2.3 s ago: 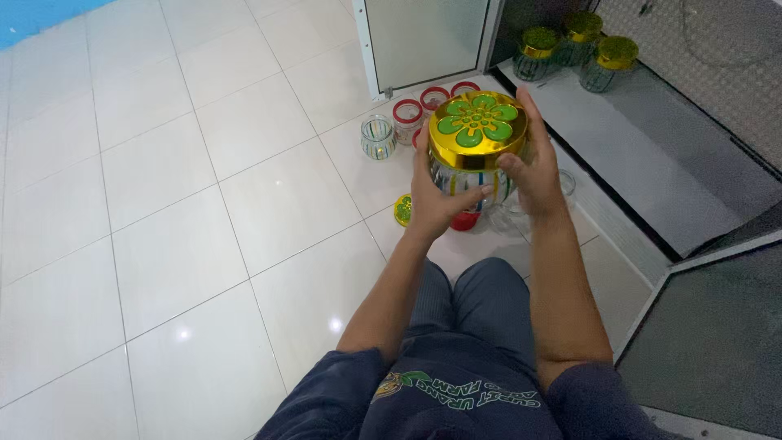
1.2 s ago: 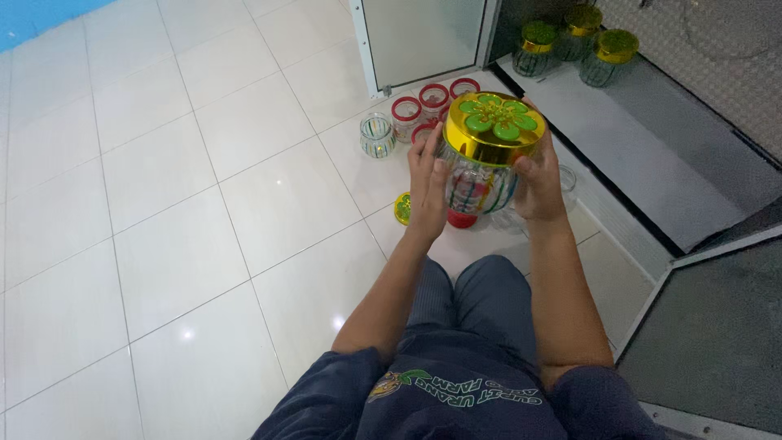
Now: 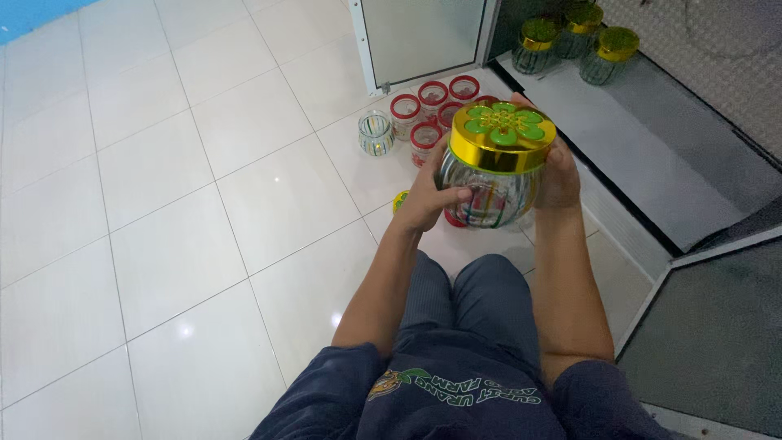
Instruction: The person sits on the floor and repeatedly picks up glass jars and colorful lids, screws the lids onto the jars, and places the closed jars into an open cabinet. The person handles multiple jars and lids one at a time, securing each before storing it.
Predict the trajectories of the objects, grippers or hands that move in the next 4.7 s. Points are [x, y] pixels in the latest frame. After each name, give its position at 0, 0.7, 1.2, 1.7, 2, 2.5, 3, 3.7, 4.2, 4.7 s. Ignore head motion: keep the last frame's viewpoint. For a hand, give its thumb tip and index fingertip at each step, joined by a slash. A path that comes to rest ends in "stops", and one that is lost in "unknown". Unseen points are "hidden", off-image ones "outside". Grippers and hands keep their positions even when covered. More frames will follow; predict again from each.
striped glass jar with gold flower lid: [495, 163] [491, 161] [484, 169] [486, 188] [503, 195] [508, 188] [499, 163] [480, 152] [482, 155] [491, 163]
left hand: [468, 195]/[461, 132] [480, 195]/[456, 130] [487, 201]/[458, 134] [491, 218]/[465, 145] [491, 232]/[477, 154] [480, 234]/[480, 149] [485, 210]/[457, 132] [472, 191]/[438, 132] [457, 186]/[445, 134] [450, 184]/[460, 143]
right hand: [549, 154]/[517, 103] [523, 165]/[522, 111] [491, 177]/[490, 138] [482, 174]/[472, 136] [490, 164]/[481, 135] [560, 142]/[510, 121] [572, 140]/[541, 99] [535, 148]/[524, 108] [554, 135]/[508, 114] [559, 135]/[506, 119]

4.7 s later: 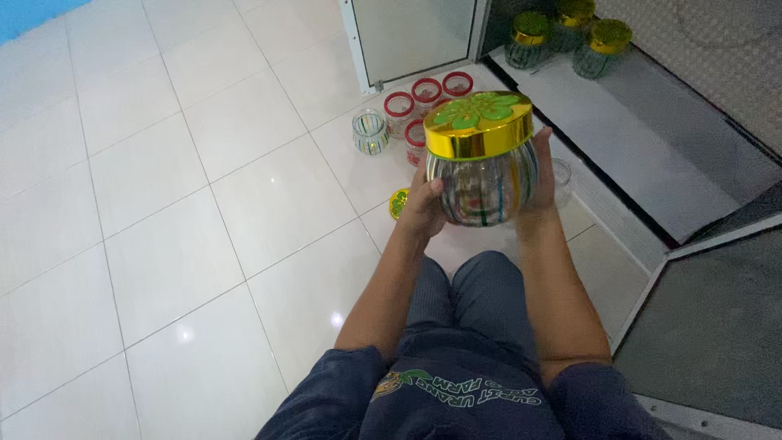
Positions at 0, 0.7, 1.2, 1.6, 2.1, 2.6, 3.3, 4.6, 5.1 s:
striped glass jar with gold flower lid: [480, 159] [494, 150] [497, 141] [488, 144] [492, 145] [505, 126] [544, 117] [576, 93] [580, 91]
left hand: [439, 182]/[450, 140] [444, 158]/[421, 129] [463, 174]/[442, 134] [484, 196]/[445, 139] [488, 196]/[451, 137] [505, 178]/[457, 123] [540, 160]/[499, 110] [550, 128]/[539, 85] [552, 118]/[545, 82]
right hand: [548, 130]/[494, 114] [565, 133]/[519, 113] [566, 140]/[533, 110] [554, 139]/[531, 108] [557, 137]/[535, 120] [507, 172]/[552, 111] [530, 154]/[580, 103] [560, 116]/[603, 88] [563, 113]/[605, 90]

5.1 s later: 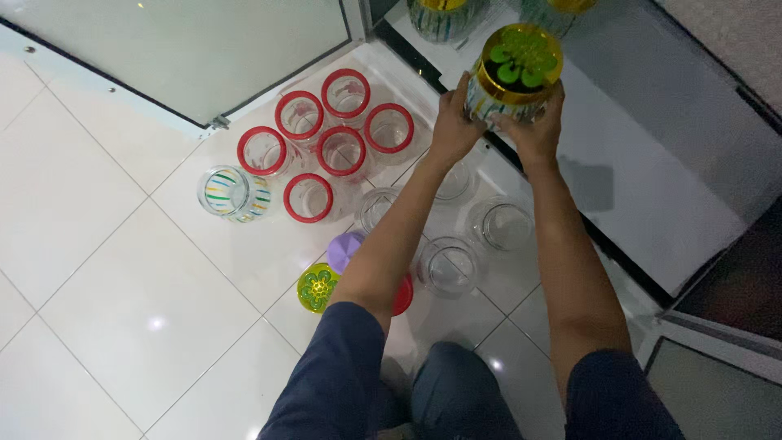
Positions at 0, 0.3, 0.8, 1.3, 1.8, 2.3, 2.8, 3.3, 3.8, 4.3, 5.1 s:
striped glass jar with gold flower lid: [513, 78] [515, 64] [515, 63] [517, 67] [517, 63] [490, 70] stops
left hand: [482, 122]/[463, 70] [483, 107]/[464, 59] [490, 98]/[471, 52] [495, 92]/[482, 51] [491, 92]/[472, 68] [461, 119]/[445, 104] [415, 176]/[402, 156] [358, 227]/[344, 212] [312, 268]/[302, 258] [298, 286]/[296, 280] [300, 290]/[299, 289]
right hand: [495, 119]/[548, 74] [493, 102]/[545, 58] [492, 85]/[540, 52] [494, 83]/[543, 53] [497, 90]/[553, 62] [474, 124]/[522, 93] [430, 168]/[465, 126] [365, 224]/[373, 184] [326, 277]/[318, 253] [318, 300]/[308, 279] [330, 307]/[305, 282]

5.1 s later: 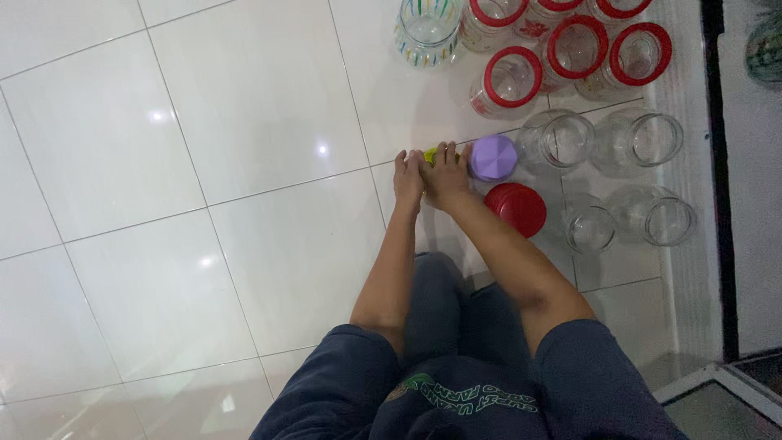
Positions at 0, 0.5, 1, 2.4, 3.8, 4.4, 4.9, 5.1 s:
striped glass jar: [429, 31] [429, 31] [429, 31] [422, 117] [416, 115] [444, 97] [483, 95] [503, 94]
gold lid with green flower: [430, 158] [423, 115] [428, 100] [440, 160] [477, 107] [541, 119] [638, 159] [694, 170]
left hand: [412, 153]/[402, 151] [398, 104]/[399, 100] [397, 62]/[397, 58] [399, 97]/[393, 99] [380, 100]/[383, 103] [390, 89]/[399, 80] [413, 100]/[440, 77] [427, 103]/[443, 79]
right hand: [424, 187]/[418, 148] [409, 136]/[437, 72] [407, 108]/[440, 44] [438, 168]/[429, 122] [526, 103]/[491, 84] [622, 140]/[568, 85] [776, 221]/[705, 105] outside

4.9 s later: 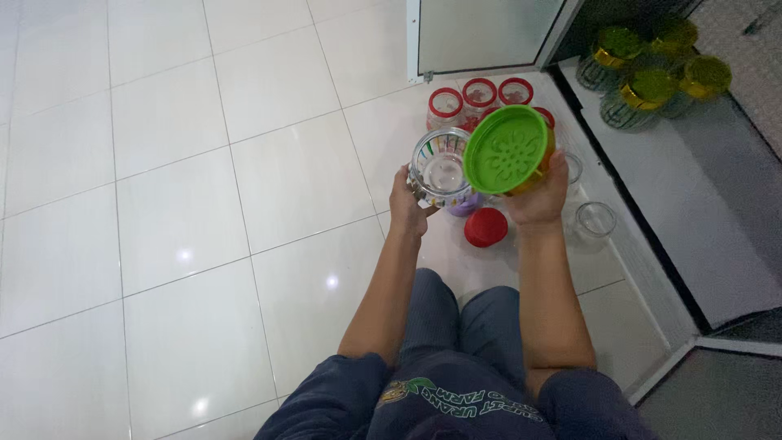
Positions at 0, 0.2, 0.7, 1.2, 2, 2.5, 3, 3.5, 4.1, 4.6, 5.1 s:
striped glass jar: [442, 167] [452, 160] [473, 139] [492, 124] [498, 124] [487, 134] [479, 131] [457, 110] [516, 106] [526, 109] [515, 142]
gold lid with green flower: [510, 150] [526, 142] [571, 109] [609, 65] [597, 42] [527, 86] [489, 93] [463, 65] [537, 47] [540, 57] [550, 88]
left hand: [401, 169]/[416, 162] [409, 163]/[417, 157] [420, 144]/[443, 142] [434, 136]/[465, 120] [437, 134]/[467, 120] [438, 133]/[468, 121] [429, 124]/[456, 116] [410, 105]/[436, 93] [468, 91]/[492, 85] [480, 94]/[505, 81] [470, 124]/[498, 114]
right hand: [565, 153]/[525, 123] [587, 147]/[551, 113] [642, 134]/[595, 84] [703, 96]/[646, 40] [605, 74]/outside [529, 129]/outside [486, 145]/[466, 16] [451, 107]/[453, 2] [568, 87]/outside [587, 123]/[636, 41] [544, 146]/[601, 20]

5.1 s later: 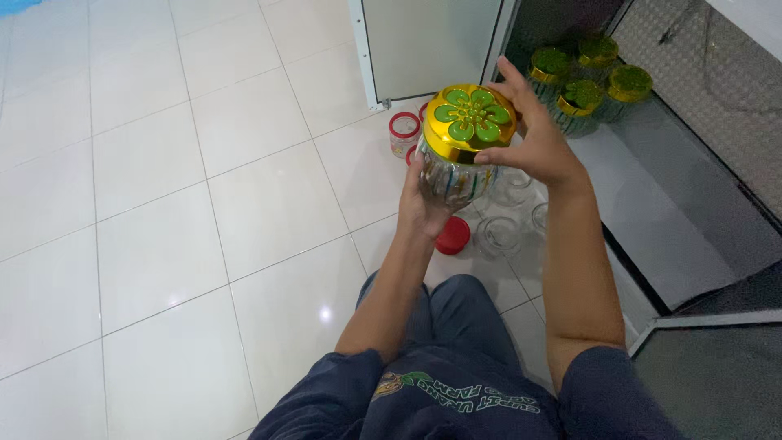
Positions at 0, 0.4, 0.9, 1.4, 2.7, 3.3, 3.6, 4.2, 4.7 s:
striped glass jar: [459, 169] [459, 169] [466, 164] [466, 165] [452, 178] [473, 196] [470, 194] [459, 183] [457, 181]
gold lid with green flower: [472, 120] [468, 119] [479, 109] [476, 112] [462, 134] [488, 153] [479, 148] [467, 138] [464, 136]
left hand: [414, 157]/[442, 146] [409, 156]/[441, 146] [414, 151]/[449, 145] [414, 149]/[442, 138] [412, 164]/[438, 153] [432, 171]/[459, 161] [426, 171]/[453, 160] [415, 164]/[444, 152] [413, 163]/[441, 151]
right hand: [475, 169]/[502, 63] [491, 168]/[495, 50] [518, 146]/[498, 34] [501, 162]/[501, 43] [475, 215]/[502, 153] [566, 107]/[507, 92] [567, 114]/[517, 96] [549, 168]/[537, 126] [557, 162]/[534, 137]

